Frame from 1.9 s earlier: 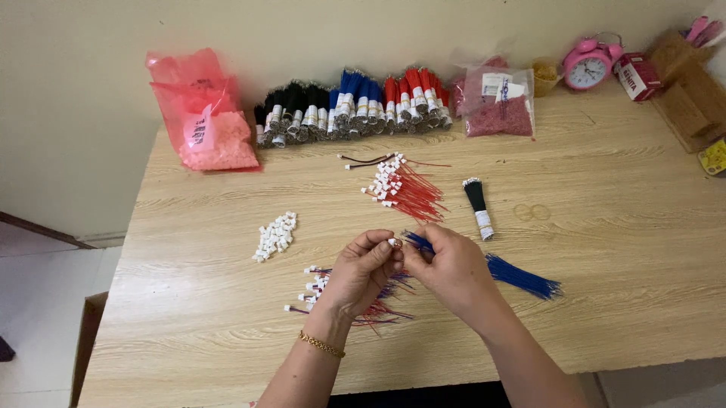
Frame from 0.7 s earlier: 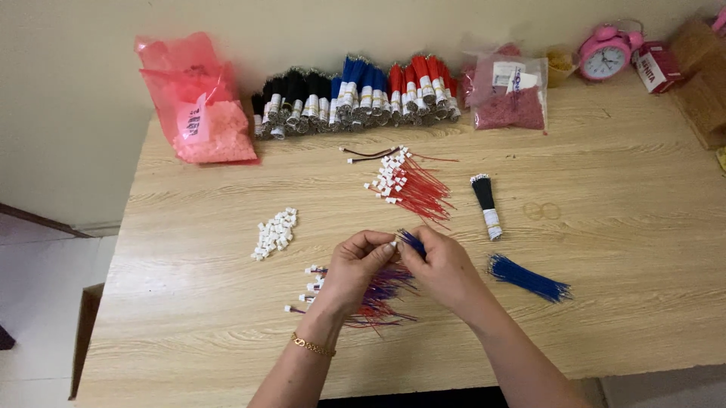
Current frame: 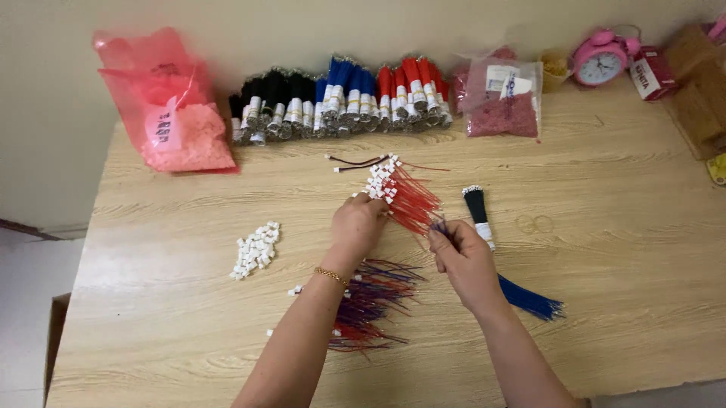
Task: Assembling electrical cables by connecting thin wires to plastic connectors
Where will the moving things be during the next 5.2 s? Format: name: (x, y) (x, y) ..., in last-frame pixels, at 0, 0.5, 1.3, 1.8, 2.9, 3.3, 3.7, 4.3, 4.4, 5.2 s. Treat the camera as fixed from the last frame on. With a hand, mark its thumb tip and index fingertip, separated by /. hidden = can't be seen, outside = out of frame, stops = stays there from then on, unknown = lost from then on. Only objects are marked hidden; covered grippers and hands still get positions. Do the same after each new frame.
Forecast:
small bunch of blue wires: (440, 229) (441, 237) (442, 280) (432, 289) (411, 272) (403, 266) (453, 219) (422, 238) (419, 242) (433, 280)
red wire with white connector: hidden (395, 214) (411, 275) (398, 280) (392, 275) (386, 268) hidden hidden hidden hidden
red wire with white connector: hidden hidden hidden hidden hidden hidden hidden (388, 231) (386, 233) (403, 273)
left hand: (386, 218)/(385, 211) (388, 224)/(393, 216) (402, 275)/(406, 270) (386, 269)/(399, 263) (387, 273)/(396, 267) (382, 265)/(389, 259) (372, 234)/(370, 228) (374, 226)/(373, 224) (368, 229)/(368, 228) (395, 275)/(401, 268)
right hand: (434, 232)/(435, 232) (427, 239)/(426, 243) (420, 283)/(418, 275) (411, 297)/(411, 289) (397, 279)/(403, 278) (390, 271)/(393, 269) (450, 226)/(443, 226) (419, 242)/(414, 245) (418, 247)/(415, 250) (412, 283)/(410, 278)

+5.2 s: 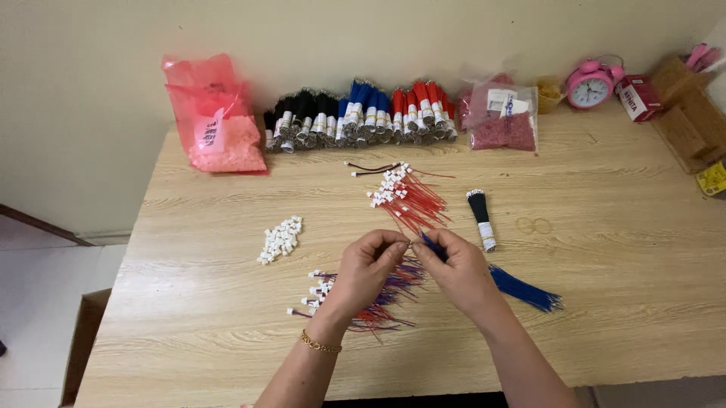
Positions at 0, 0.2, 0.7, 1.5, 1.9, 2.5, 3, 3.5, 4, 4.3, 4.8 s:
small bunch of blue wires: (434, 247) (435, 249) (429, 251) (425, 255) (419, 257) (429, 230) (452, 228) (445, 221) (438, 252) (444, 255) (436, 261)
red wire with white connector: (410, 243) (408, 245) (408, 248) (405, 256) (402, 257) (366, 244) hidden hidden hidden hidden hidden
red wire with white connector: hidden hidden hidden hidden hidden hidden (418, 215) (422, 213) (416, 246) (418, 254) (406, 257)
left hand: (402, 245)/(408, 241) (395, 247)/(403, 236) (394, 251)/(402, 244) (395, 254)/(402, 248) (395, 256)/(403, 250) (362, 246)/(361, 240) (413, 219)/(411, 211) (412, 219)/(416, 209) (408, 246)/(413, 247) (409, 254)/(414, 251) (397, 256)/(404, 249)
right hand: (417, 249)/(415, 246) (418, 250)/(417, 246) (420, 253)/(421, 249) (417, 256)/(422, 257) (409, 258)/(411, 259) (410, 237)/(426, 244) (443, 226)/(444, 230) (438, 224)/(436, 227) (422, 252)/(418, 250) (426, 257)/(422, 252) (420, 264)/(421, 264)

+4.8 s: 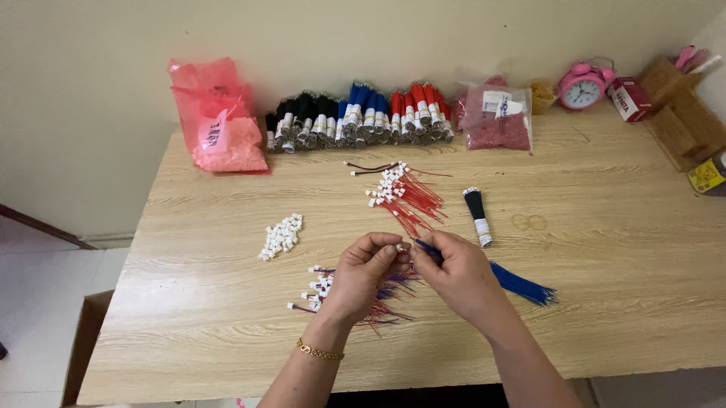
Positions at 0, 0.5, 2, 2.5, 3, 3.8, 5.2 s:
small bunch of blue wires: (430, 249) (425, 245) (455, 224) (458, 227) (502, 233) (471, 223) (422, 243)
red wire with white connector: hidden hidden hidden hidden (463, 228) (427, 217) (399, 235)
left hand: (393, 247)/(399, 240) (393, 248)/(400, 242) (414, 231)/(399, 234) (435, 244)/(424, 247) (463, 234)/(461, 225) (420, 206)/(417, 200) (390, 234)/(392, 227)
right hand: (414, 252)/(416, 253) (414, 253)/(416, 252) (446, 224)/(445, 225) (448, 226)/(448, 228) (491, 231)/(489, 234) (451, 226)/(452, 226) (407, 241)/(414, 244)

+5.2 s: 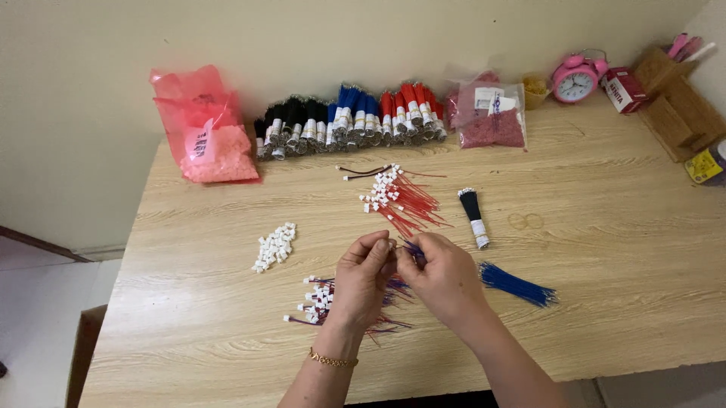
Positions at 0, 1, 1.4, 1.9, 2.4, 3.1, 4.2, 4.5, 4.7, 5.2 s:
small bunch of blue wires: (415, 252) (447, 224) (444, 226) (449, 236) (442, 244) (420, 256) (415, 256) (402, 260) (408, 250) (421, 228)
red wire with white connector: hidden hidden hidden (401, 215) (379, 229) (397, 251) (397, 253) (389, 257) hidden hidden
left hand: (383, 243)/(385, 235) (371, 225)/(370, 220) (395, 224)/(393, 217) (398, 220)/(399, 213) (374, 233)/(376, 227) (386, 249)/(394, 245) (389, 251)/(395, 249) (384, 254)/(391, 253) (367, 250)/(370, 248) (377, 218)/(379, 214)
right hand: (400, 251)/(407, 253) (444, 228)/(443, 224) (441, 229)/(438, 232) (433, 233)/(433, 233) (426, 243)/(421, 245) (408, 255)/(408, 258) (403, 259)/(408, 262) (392, 262)/(394, 264) (413, 240)/(409, 246) (420, 232)/(419, 228)

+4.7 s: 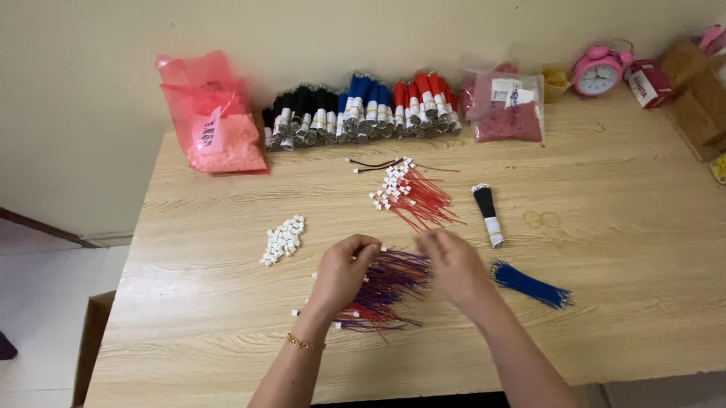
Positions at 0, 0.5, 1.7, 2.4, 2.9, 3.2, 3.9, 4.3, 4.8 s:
small bunch of blue wires: (419, 248) (431, 225) (435, 248) (430, 255) (430, 255) (427, 252) (424, 254) (414, 254) hidden
red wire with white connector: hidden (399, 210) (415, 242) (400, 250) (400, 248) (398, 246) (396, 248) (399, 253) hidden
left hand: (375, 247)/(378, 245) (384, 213)/(387, 208) (406, 241)/(408, 239) (391, 247)/(397, 237) (392, 248)/(397, 237) (391, 246)/(395, 237) (388, 246)/(393, 237) (394, 256)/(396, 248) (371, 238)/(371, 235)
right hand: (424, 239)/(420, 244) (430, 229)/(428, 225) (424, 251)/(419, 246) (416, 256)/(417, 255) (415, 256)/(419, 256) (413, 253)/(418, 254) (407, 257)/(413, 258) (401, 255)/(408, 258) (438, 230)/(431, 228)

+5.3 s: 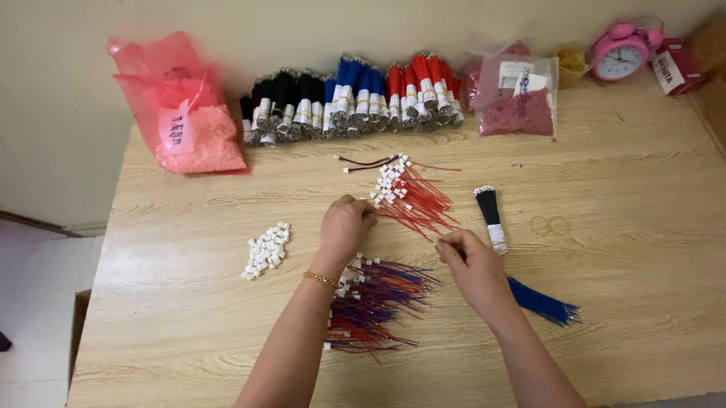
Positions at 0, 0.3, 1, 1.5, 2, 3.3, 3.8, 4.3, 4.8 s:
small bunch of blue wires: hidden hidden hidden hidden hidden (546, 256) (564, 253) (563, 248) (589, 249)
red wire with white connector: (383, 213) (396, 219) (407, 273) (404, 281) (405, 282) (381, 279) hidden hidden hidden
left hand: (374, 220)/(371, 213) (381, 218)/(381, 210) (392, 263)/(400, 255) (390, 271)/(398, 262) (397, 278)/(403, 269) (373, 292)/(376, 282) (530, 350)/(543, 309) (536, 325)/(547, 308) (545, 302)/(545, 291)
right hand: (439, 245)/(441, 240) (431, 241)/(424, 236) (421, 285)/(422, 287) (420, 296)/(421, 298) (412, 295)/(415, 296) (553, 265)/(549, 257) (562, 262)/(558, 255) (560, 259)/(559, 252) (610, 246)/(571, 253)

